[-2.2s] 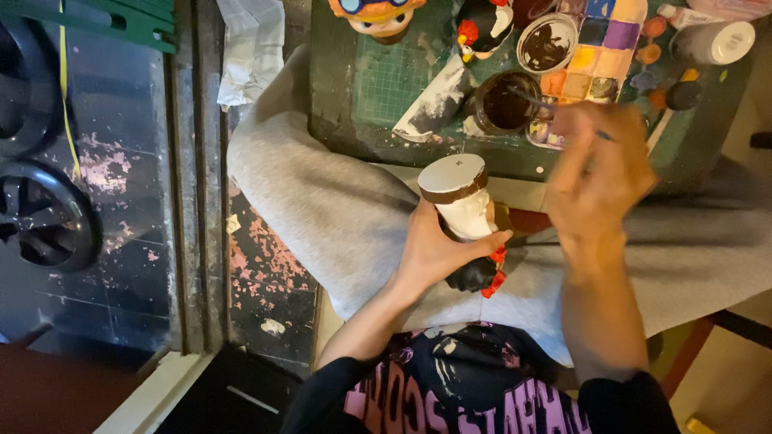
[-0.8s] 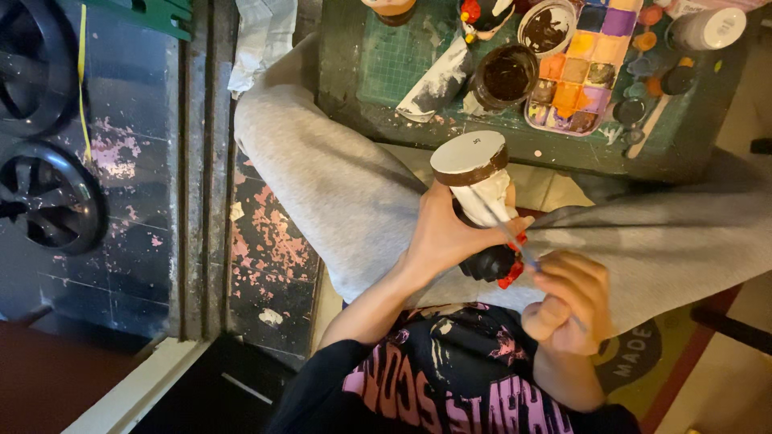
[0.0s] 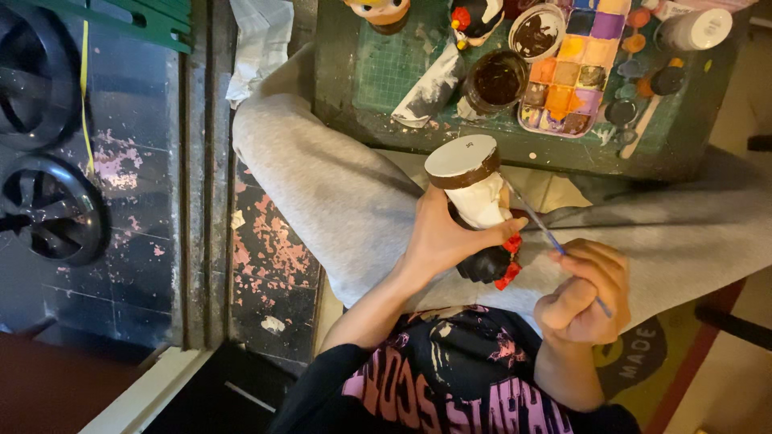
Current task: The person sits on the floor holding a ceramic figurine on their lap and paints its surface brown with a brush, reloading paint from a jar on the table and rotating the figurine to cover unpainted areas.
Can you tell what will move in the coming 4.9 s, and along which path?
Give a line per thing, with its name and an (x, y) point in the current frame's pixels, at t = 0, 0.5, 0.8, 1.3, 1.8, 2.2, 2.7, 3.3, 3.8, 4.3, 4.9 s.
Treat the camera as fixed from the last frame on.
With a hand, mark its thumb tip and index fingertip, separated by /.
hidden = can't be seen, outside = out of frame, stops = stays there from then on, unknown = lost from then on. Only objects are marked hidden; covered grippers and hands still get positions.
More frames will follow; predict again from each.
thin blue paintbrush: (556, 245) (557, 245) (552, 246) (563, 241) (544, 252) (555, 253) (563, 246) (548, 252) (533, 250) (524, 255) (495, 248)
left hand: (514, 227)/(494, 186) (515, 225)/(490, 182) (516, 225)/(495, 188) (515, 225)/(485, 176) (512, 226)/(493, 190) (513, 224)/(483, 174) (515, 224)/(490, 185) (507, 221)/(488, 188) (510, 216)/(485, 182) (512, 215)/(485, 176) (511, 212)/(485, 184)
right hand: (588, 270)/(573, 257) (592, 274)/(575, 257) (588, 276)/(570, 256) (597, 267)/(583, 248) (580, 286)/(565, 262) (590, 276)/(573, 257) (599, 270)/(583, 252) (584, 272)/(568, 256) (559, 289)/(550, 264) (550, 279)/(540, 262) (524, 275)/(517, 259)

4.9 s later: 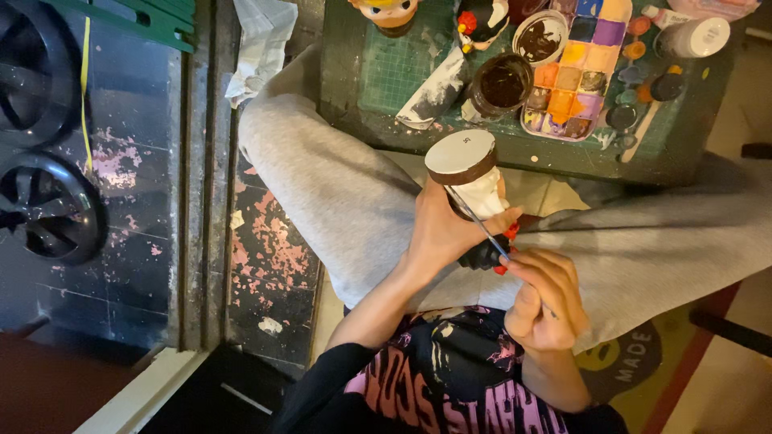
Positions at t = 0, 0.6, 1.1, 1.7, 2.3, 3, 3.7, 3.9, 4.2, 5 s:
thin blue paintbrush: (498, 248) (537, 245) (542, 244) (539, 245) (532, 252) (556, 262) (558, 257) (552, 250) (562, 257) (525, 328)
left hand: (514, 213)/(489, 185) (512, 215)/(484, 174) (514, 216)/(490, 178) (512, 217)/(486, 171) (515, 218)/(479, 165) (508, 214)/(462, 156) (507, 209)/(457, 156) (504, 204)/(459, 151) (509, 200)/(458, 142) (507, 210)/(483, 175)
right hand: (527, 275)/(520, 259) (566, 271)/(554, 257) (570, 268)/(558, 254) (564, 270)/(554, 255) (555, 277)/(546, 259) (597, 294)/(580, 273) (594, 284)/(579, 268) (591, 271)/(569, 259) (618, 322)/(589, 282) outside/(644, 406)

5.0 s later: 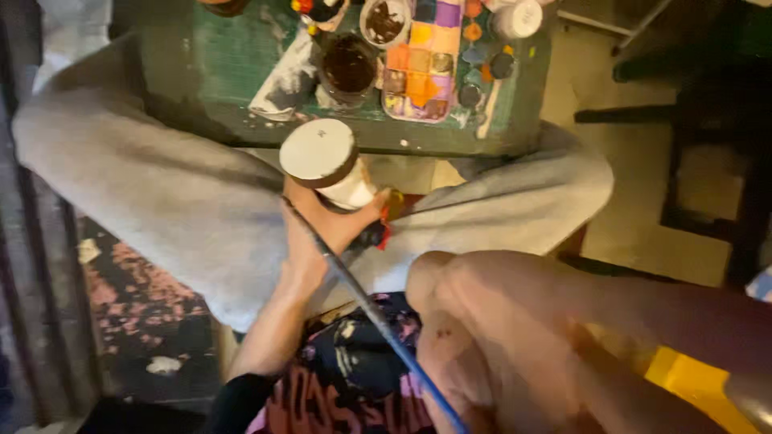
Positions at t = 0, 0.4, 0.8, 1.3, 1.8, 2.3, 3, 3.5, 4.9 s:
ceramic figurine with white dress, red flowers and brown base: (345, 186) (342, 186) (338, 183) (331, 176) (328, 177) (328, 196) (354, 220) (350, 204) (348, 190)
thin blue paintbrush: (384, 328) (464, 198) (410, 102) (394, 91) (391, 82) (475, 205) (444, 235) (426, 259) (446, 256)
left hand: (384, 197)/(357, 164) (377, 193)/(336, 152) (374, 186)/(329, 147) (367, 180)/(334, 147) (366, 181)/(337, 153) (366, 205)/(334, 165) (388, 232)/(364, 182) (388, 222)/(344, 166) (384, 200)/(319, 156)
right hand: outside/(491, 378) (531, 256)/(494, 206) (430, 101)/(419, 113) (410, 84)/(399, 98) (404, 74)/(392, 88) (509, 220)/(503, 211) (484, 263)/(463, 245) (471, 294)/(450, 268) (482, 288)/(467, 273)

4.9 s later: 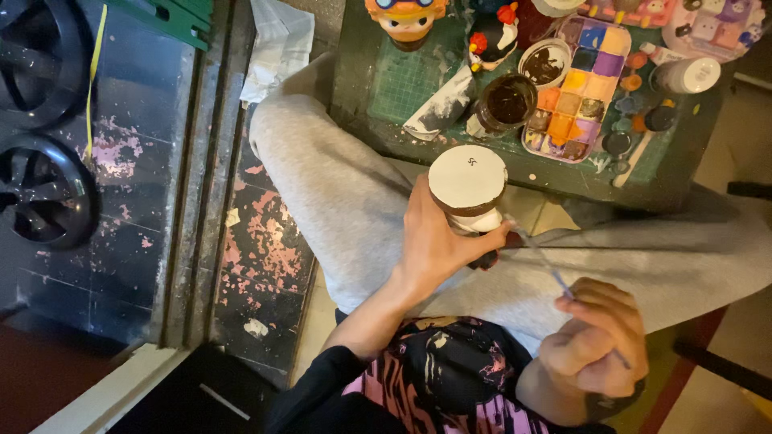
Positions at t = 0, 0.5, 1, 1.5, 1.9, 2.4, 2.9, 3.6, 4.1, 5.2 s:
thin blue paintbrush: (567, 292) (646, 277) (616, 254) (625, 280) (512, 278) (534, 276) (515, 270) (513, 283) (554, 280) (531, 271)
left hand: (507, 225)/(455, 173) (510, 242)/(479, 180) (501, 241)/(467, 171) (507, 238)/(468, 165) (513, 225)/(470, 166) (515, 227)/(471, 166) (514, 227)/(469, 165) (512, 221)/(458, 172) (504, 222)/(456, 170) (516, 237)/(477, 171)
right hand: (605, 333)/(587, 315) (712, 306)/(671, 289) (683, 278)/(647, 269) (690, 308)/(655, 287) (531, 317)/(528, 292) (557, 318)/(549, 290) (538, 298)/(534, 277) (530, 315)/(528, 292) (586, 310)/(577, 287) (560, 302)/(550, 285)

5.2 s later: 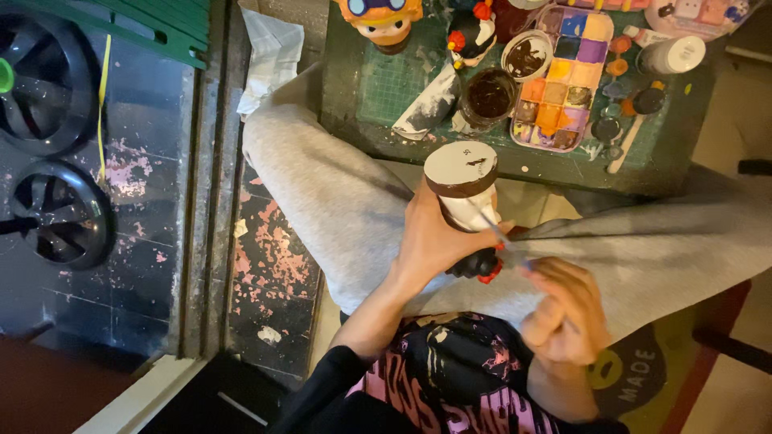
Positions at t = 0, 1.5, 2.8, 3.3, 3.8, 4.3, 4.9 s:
ceramic figurine with white dress, red flowers and brown base: (468, 212) (474, 229) stops
thin blue paintbrush: (522, 262) (574, 258) (577, 260) (538, 271) (527, 264) (547, 254) (529, 257)
left hand: (507, 229)/(465, 167) (504, 250)/(490, 198) (501, 259)/(496, 200) (501, 251)/(488, 197) (498, 243)/(485, 195) stops
right hand: (552, 291)/(542, 275) (614, 288)/(600, 264) (612, 279)/(595, 261) (569, 294)/(553, 275) (558, 285)/(548, 267) (579, 278)/(567, 259) (560, 287)/(551, 265)

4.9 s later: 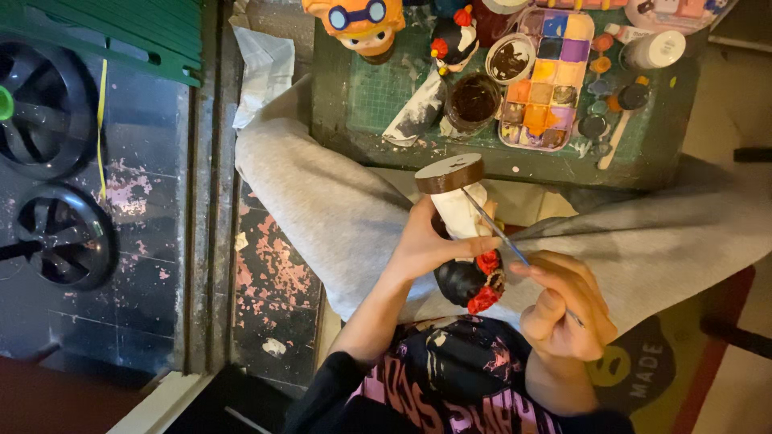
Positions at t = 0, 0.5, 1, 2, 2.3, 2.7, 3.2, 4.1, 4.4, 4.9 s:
ceramic figurine with white dress, red flowers and brown base: (464, 233) (464, 232) (465, 232) (459, 244) (453, 248) (466, 253) (464, 240) (453, 232) (460, 234) (457, 225)
thin blue paintbrush: (521, 257) (501, 261) (515, 258) (598, 254) (559, 249) (539, 270) (534, 251) (591, 261) (579, 321) (600, 311)
left hand: (492, 243)/(479, 198) (480, 245)/(475, 197) (489, 245)/(477, 198) (462, 241)/(488, 205) (429, 249)/(493, 203) (442, 283)/(491, 194) (473, 257)/(488, 191) (477, 256)/(483, 183) (490, 273)/(488, 206) (486, 254)/(472, 183)
right hand: (552, 286)/(544, 264) (534, 283)/(525, 268) (552, 280)/(542, 265) (644, 288)/(623, 263) (581, 326)/(587, 295) (554, 342)/(555, 309) (552, 315)/(546, 285) (636, 339)/(624, 302) (616, 366)/(608, 331) (657, 359)/(630, 320)

